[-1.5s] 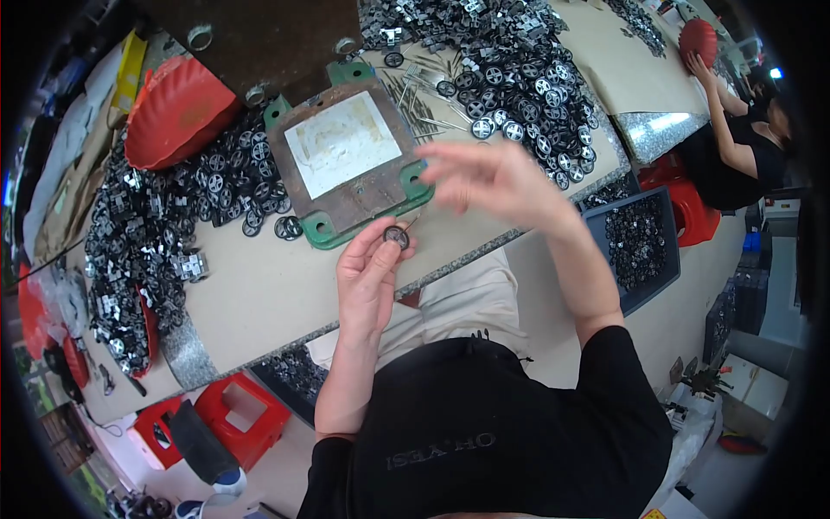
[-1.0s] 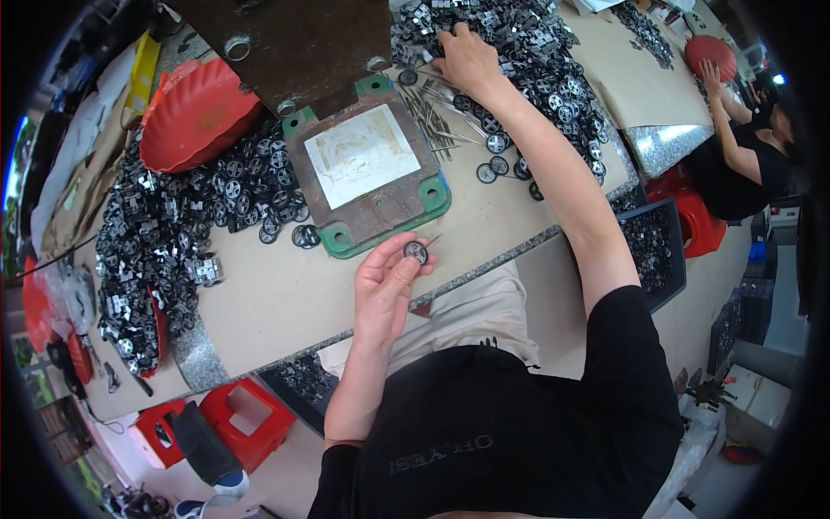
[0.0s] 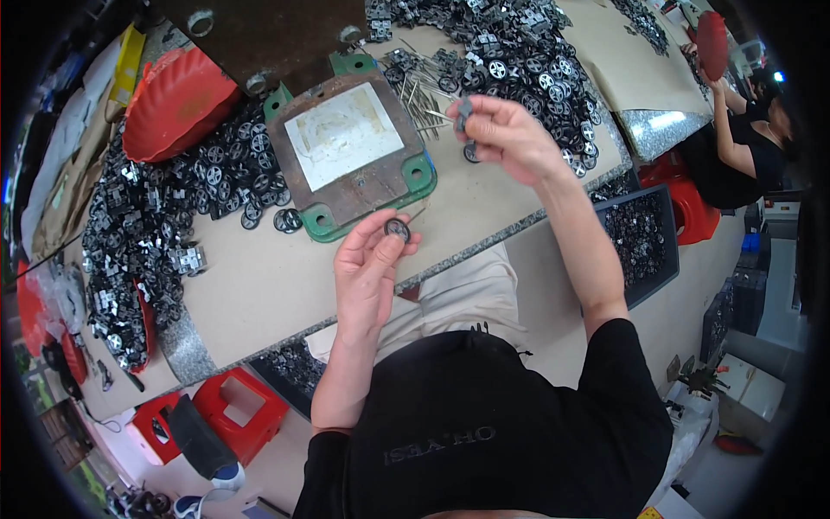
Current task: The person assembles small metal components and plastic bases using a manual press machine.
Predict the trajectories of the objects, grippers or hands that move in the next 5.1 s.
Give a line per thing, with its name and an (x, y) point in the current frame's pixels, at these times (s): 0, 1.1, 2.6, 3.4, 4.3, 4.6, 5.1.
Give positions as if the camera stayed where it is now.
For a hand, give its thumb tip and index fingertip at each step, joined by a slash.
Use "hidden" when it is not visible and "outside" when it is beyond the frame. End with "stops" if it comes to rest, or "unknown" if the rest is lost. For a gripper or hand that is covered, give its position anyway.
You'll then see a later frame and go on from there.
black wheel with metal axle: (398, 230) (396, 224) (405, 229) (419, 226) (410, 238) stops
black and silver bracket base: (463, 115) (446, 190) (442, 212) (431, 219) (423, 224) stops
small black spoked wheel: (489, 144) (489, 144) (489, 144) (489, 144) (490, 144) (472, 166) (468, 178)
left hand: (393, 240)/(389, 211) (397, 235)/(390, 210) (408, 239)/(402, 215) (424, 236)/(407, 208) (403, 238)/(411, 211) stops
right hand: (463, 121)/(446, 112) (458, 185)/(441, 179) (457, 216)/(424, 195) (456, 221)/(419, 190) (500, 154)/(485, 128) (478, 174)/(474, 161) (481, 189)/(469, 170)

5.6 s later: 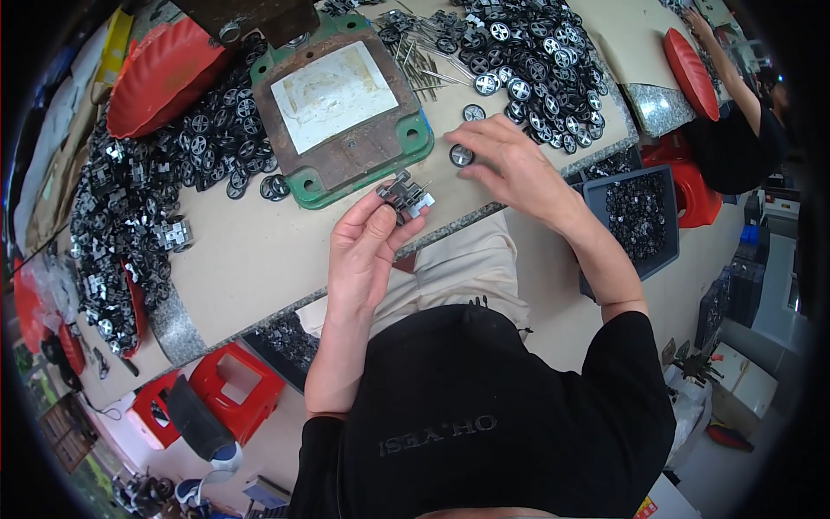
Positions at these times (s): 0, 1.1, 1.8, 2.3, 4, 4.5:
black wheel with metal axle: (393, 211) (404, 210) (406, 210) (397, 205) (331, 81) (323, 84)
black and silver bracket base: (406, 196) (414, 192) (418, 195) (410, 187) (308, 80) (299, 84)
small black spoked wheel: (462, 154) (443, 174) (443, 180) (437, 173) (316, 60) (314, 59)
left hand: (384, 209)/(395, 182) (400, 209)/(405, 181) (406, 213)/(407, 186) (395, 205)/(398, 178) (324, 81)/(308, 69) (332, 79)/(320, 63)
right hand: (472, 163)/(458, 137) (458, 185)/(432, 157) (453, 192)/(433, 174) (445, 186)/(432, 172) unknown

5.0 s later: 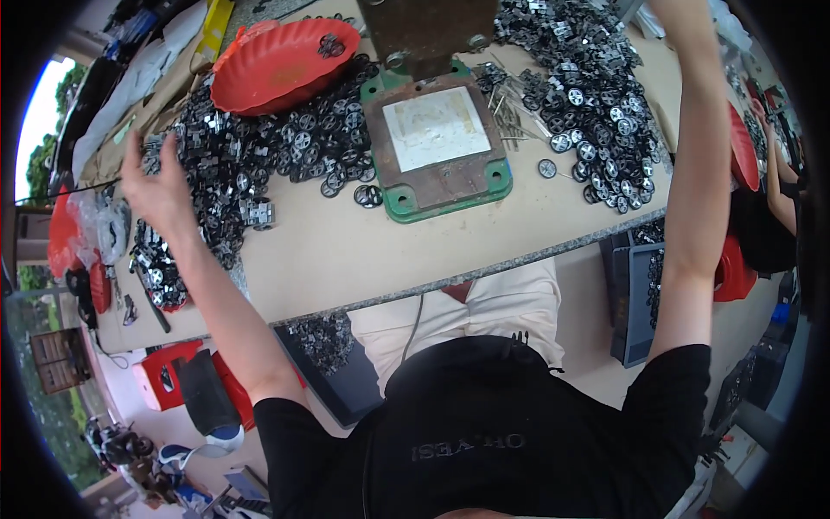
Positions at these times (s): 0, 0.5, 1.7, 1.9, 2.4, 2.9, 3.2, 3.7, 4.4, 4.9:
small black spoked wheel: (368, 196) (361, 202) (457, 244) (453, 235) (456, 229) (461, 236) (464, 237) (467, 232) (461, 231) (457, 230)
thin metal axle rod: hidden hidden (472, 237) (460, 235) (468, 224) (471, 232) (476, 232) (479, 230) (477, 224) (476, 220)
left hand: (177, 132)/(150, 128) (359, 205)/(353, 189) (444, 240)/(452, 217) (457, 240)/(453, 206) (443, 237)/(455, 207) (449, 241)/(459, 212) (452, 240)/(464, 212) (467, 245)/(463, 212) unknown

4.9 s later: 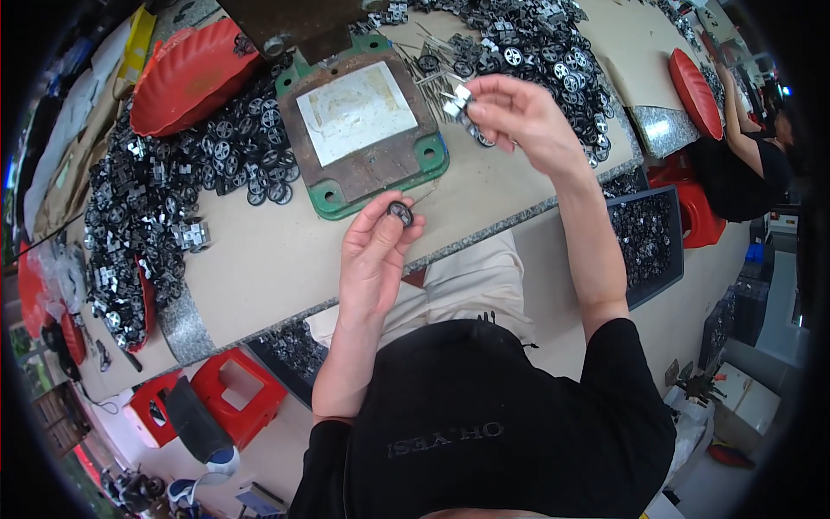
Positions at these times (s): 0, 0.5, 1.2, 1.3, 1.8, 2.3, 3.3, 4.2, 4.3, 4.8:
small black spoked wheel: (399, 214) (407, 213) (405, 214) (405, 214) (405, 215) (410, 219) (414, 218) (415, 212) (412, 212) (424, 218)
thin metal axle rod: (419, 200) (427, 199) (428, 198) (428, 198) (428, 201) (431, 207) (433, 206) (432, 202) (431, 203) (437, 208)
black and silver bracket base: (458, 104) (460, 174) (461, 177) (459, 175) (451, 174) (450, 181) stops
right hand: (471, 107)/(461, 92) (470, 167)/(454, 155) (470, 176)/(455, 159) (470, 175)/(454, 157) (469, 190)/(445, 147) (463, 195)/(443, 150) (463, 196)/(447, 151) (453, 200)/(448, 156) (452, 200)/(448, 158) (449, 200)/(443, 183)

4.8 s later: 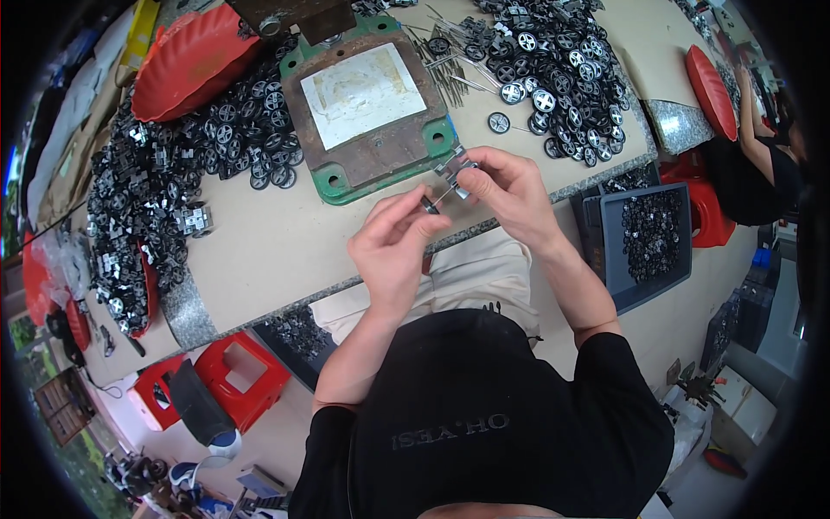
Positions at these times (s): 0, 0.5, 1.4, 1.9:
black and silver bracket base: (455, 170) (426, 186) (434, 189) (438, 190)
small black spoked wheel: (498, 122) (498, 122) (479, 162) (472, 177)
left hand: (431, 212)/(418, 182) (412, 209)/(412, 176) (416, 206)/(420, 177) (426, 209)/(425, 178)
right hand: (456, 187)/(450, 170) (484, 159)/(476, 132) (484, 179)/(468, 145) (481, 191)/(458, 159)

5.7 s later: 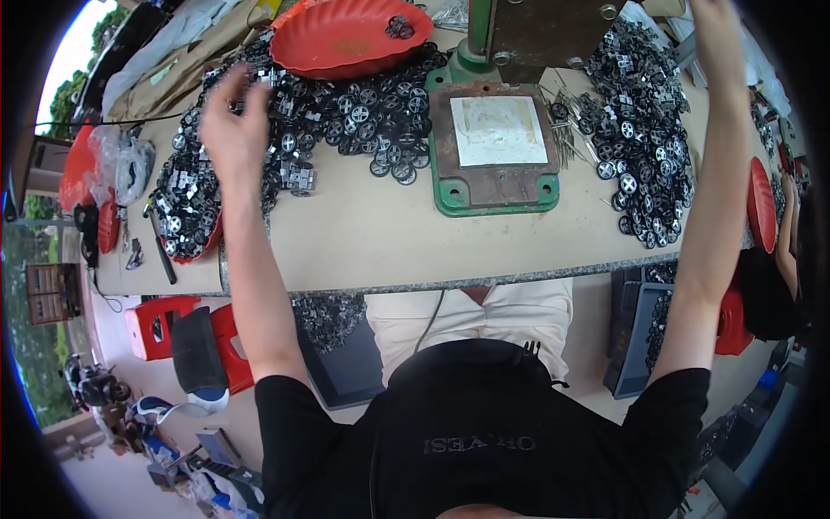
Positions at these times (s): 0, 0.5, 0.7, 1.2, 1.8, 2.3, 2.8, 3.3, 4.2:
small black spoked wheel: hidden hidden (350, 135) (359, 155) (502, 222) (504, 222) (513, 229) (510, 234) (520, 230)
thin metal axle rod: hidden hidden hidden (557, 124) (525, 210) (508, 221) (523, 223) (524, 226) (542, 219)
left hand: (275, 82)/(254, 71) (358, 136)/(348, 118) (360, 140)/(353, 122) (371, 152)/(363, 141) (487, 218)/(502, 195) (502, 227)/(509, 191) (510, 239)/(515, 206) (502, 235)/(514, 214) (516, 236)/(519, 209)
right hand: outside (583, 154)/(582, 147) (571, 146)/(574, 143) (577, 138)/(575, 133) (525, 217)/(525, 204) (522, 227)/(526, 218) (531, 232)/(537, 221) (579, 115)/(582, 104) (580, 201)/(563, 186)

